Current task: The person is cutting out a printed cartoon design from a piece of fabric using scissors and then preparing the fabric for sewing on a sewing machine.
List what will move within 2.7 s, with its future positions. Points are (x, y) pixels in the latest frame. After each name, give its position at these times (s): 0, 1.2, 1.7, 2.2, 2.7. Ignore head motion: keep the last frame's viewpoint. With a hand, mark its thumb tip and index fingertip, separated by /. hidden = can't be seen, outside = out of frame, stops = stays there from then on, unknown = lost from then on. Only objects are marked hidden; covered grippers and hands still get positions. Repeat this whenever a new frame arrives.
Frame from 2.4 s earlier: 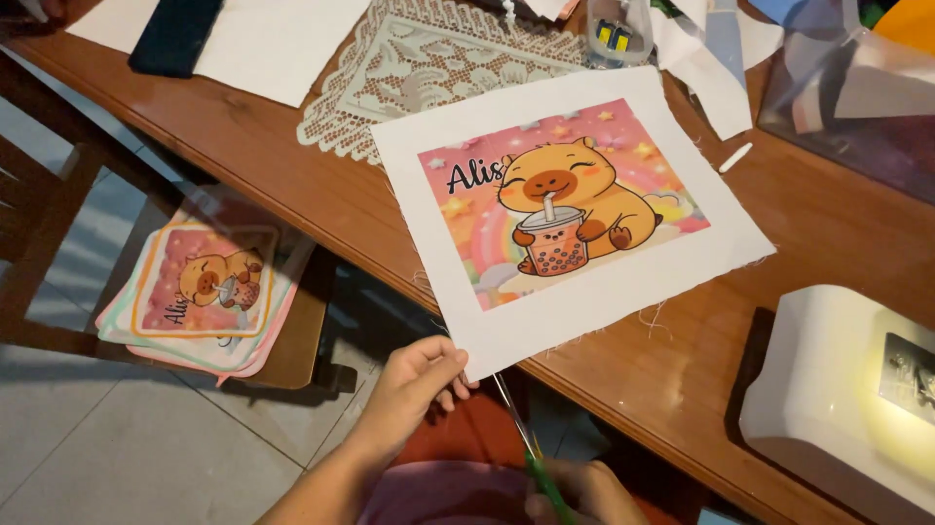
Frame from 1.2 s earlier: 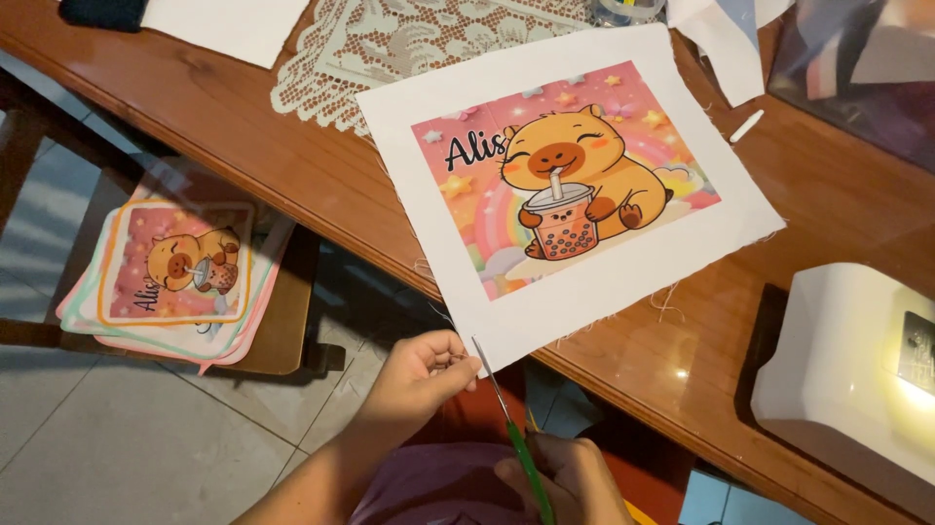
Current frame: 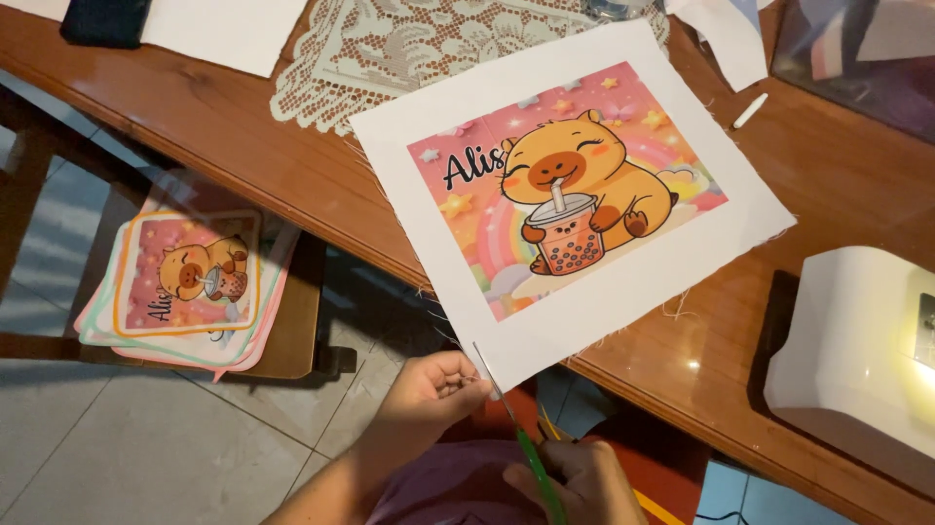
white fabric with capybara print: (565, 193) (564, 212) (564, 216) stops
green-handled scissors: (522, 436) (510, 426) (501, 420) (497, 417) (491, 411)
left hand: (492, 386)/(477, 398) (509, 424)/(510, 429) (512, 436)/(513, 432) (507, 448)/(514, 438) (506, 448)/(518, 445)
right hand: (507, 468)/(556, 491) (496, 460)/(534, 484) (491, 459)/(514, 481) (486, 453)/(535, 474) (482, 446)/(530, 469)

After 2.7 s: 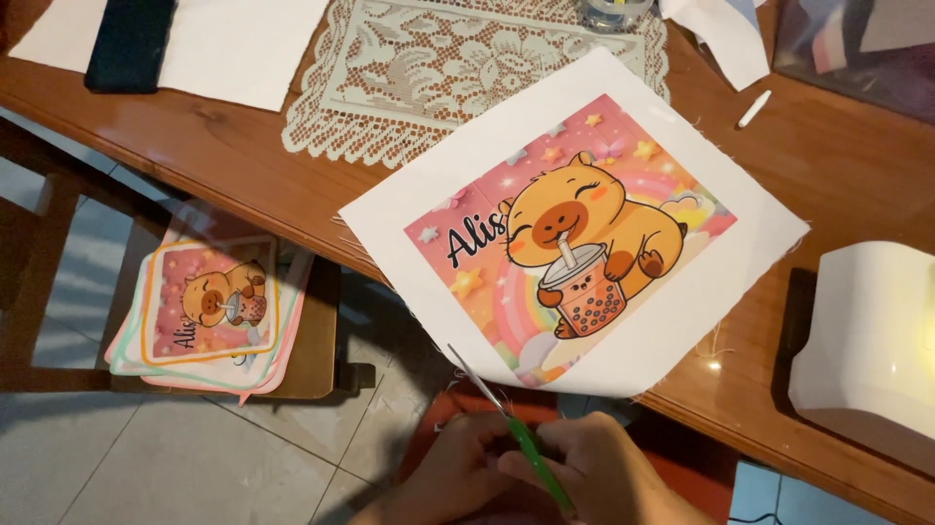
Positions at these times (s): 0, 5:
green-handled scissors: (511, 424) (393, 337)
right hand: (504, 461)/(553, 482) (367, 363)/(452, 393)

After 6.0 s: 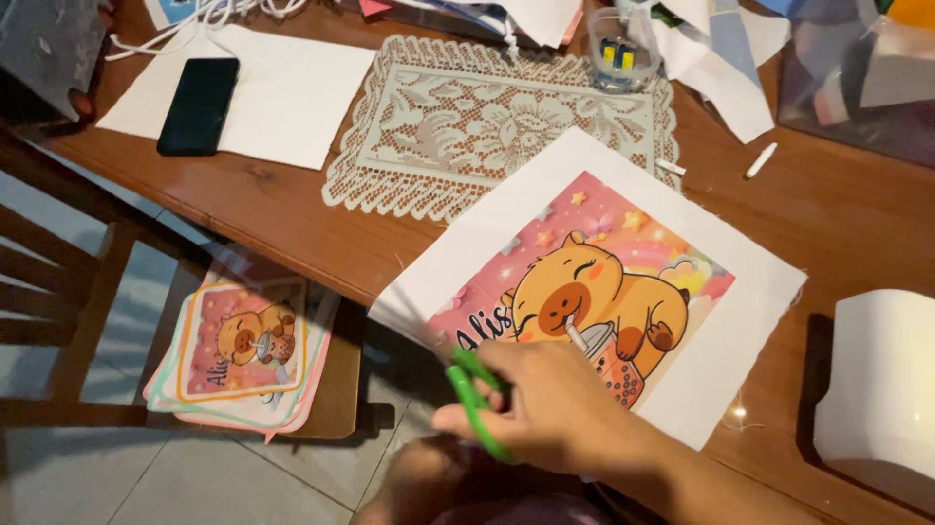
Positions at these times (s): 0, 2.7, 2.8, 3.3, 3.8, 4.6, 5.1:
white fabric with capybara print: (584, 303) (550, 234) (553, 237) (546, 239) (541, 239) (542, 237) (549, 248)
green-handled scissors: (465, 376) (610, 491) (596, 486) (544, 464) stops
left hand: (470, 457)/(471, 462) (439, 370)/(473, 379) (469, 385)/(491, 372) (497, 404)/(511, 393) (499, 406)/(512, 389) (501, 409)/(514, 393) (510, 430)/(517, 436)
right hand: (442, 424)/(496, 405) (633, 523)/(623, 514) outside (532, 498)/(574, 524) (529, 501)/outside (537, 507)/outside (536, 501)/(590, 524)

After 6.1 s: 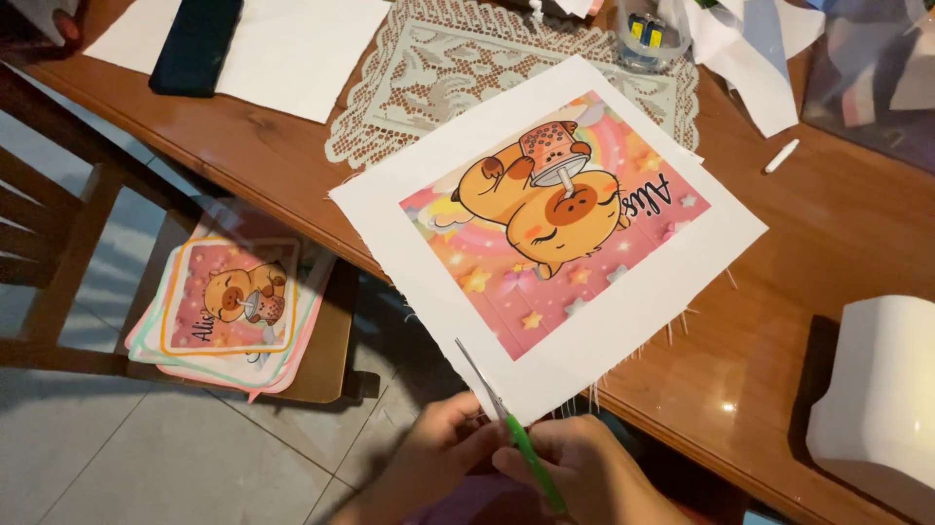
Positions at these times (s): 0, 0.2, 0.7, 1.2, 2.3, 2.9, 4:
white fabric with capybara print: (549, 227) (555, 229) (566, 231) (570, 228) (575, 235) (569, 244) (567, 245)
green-handled scissors: (511, 423) (509, 422) (503, 416) (495, 407) (485, 396) (475, 384) (451, 373)
left hand: (507, 426)/(511, 429) (510, 427)/(510, 434) (515, 447)/(524, 440) (528, 466)/(528, 462) (533, 459)/(538, 467) (527, 466)/(537, 444) (533, 483)/(544, 464)
right hand: (499, 458)/(533, 492) (499, 458)/(544, 483) (489, 447)/(548, 488) (482, 439)/(539, 475) (466, 422)/(528, 464) (456, 413)/(487, 470) (431, 399)/(502, 425)

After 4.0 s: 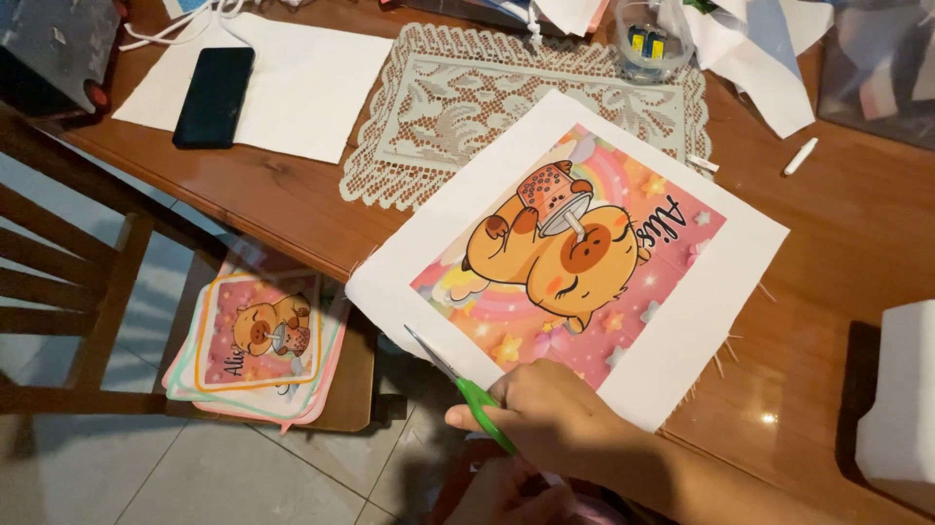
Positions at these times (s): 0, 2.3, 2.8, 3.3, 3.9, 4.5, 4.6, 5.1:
green-handled scissors: (469, 391) (424, 350) (413, 348) (412, 351) (730, 309) (770, 319) (769, 317) (586, 210)
thin white fabric strip: (555, 481) hidden hidden (514, 433) (462, 427) hidden hidden hidden
right hand: (450, 418)/(523, 440) (402, 369)/(474, 404) (386, 372)/(469, 398) (388, 378)/(484, 380) (688, 335)/(694, 340) (733, 332)/(750, 335) (729, 334)/(754, 336) (586, 240)/(640, 214)

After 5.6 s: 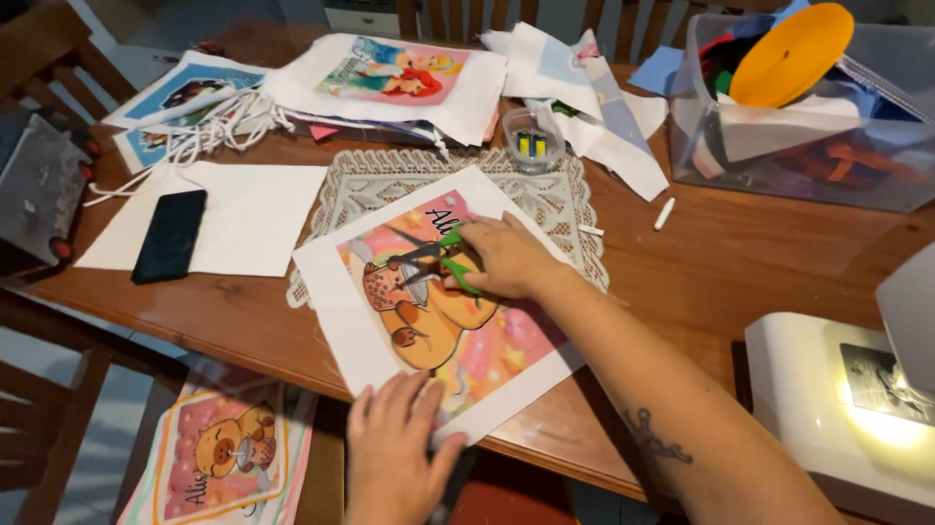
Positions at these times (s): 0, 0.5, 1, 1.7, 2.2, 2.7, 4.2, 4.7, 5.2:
white fabric with capybara print: (446, 303) (461, 295) (465, 305) (459, 309) (458, 307) (458, 306) (464, 322) (467, 328) (467, 330)
green-handled scissors: (441, 251) (513, 260) outside (511, 519) stops
left hand: (462, 433)/(441, 385) (405, 423)/(412, 436) (447, 446)/(460, 436) (461, 461)/(473, 439) (465, 463)/(478, 443) (466, 463)/(479, 445) (481, 496)/(498, 484) (489, 505)/(486, 519) (496, 513)/outside
right hand: (449, 287)/(460, 237) (507, 280)/(547, 276) outside outside outside outside outside outside outside

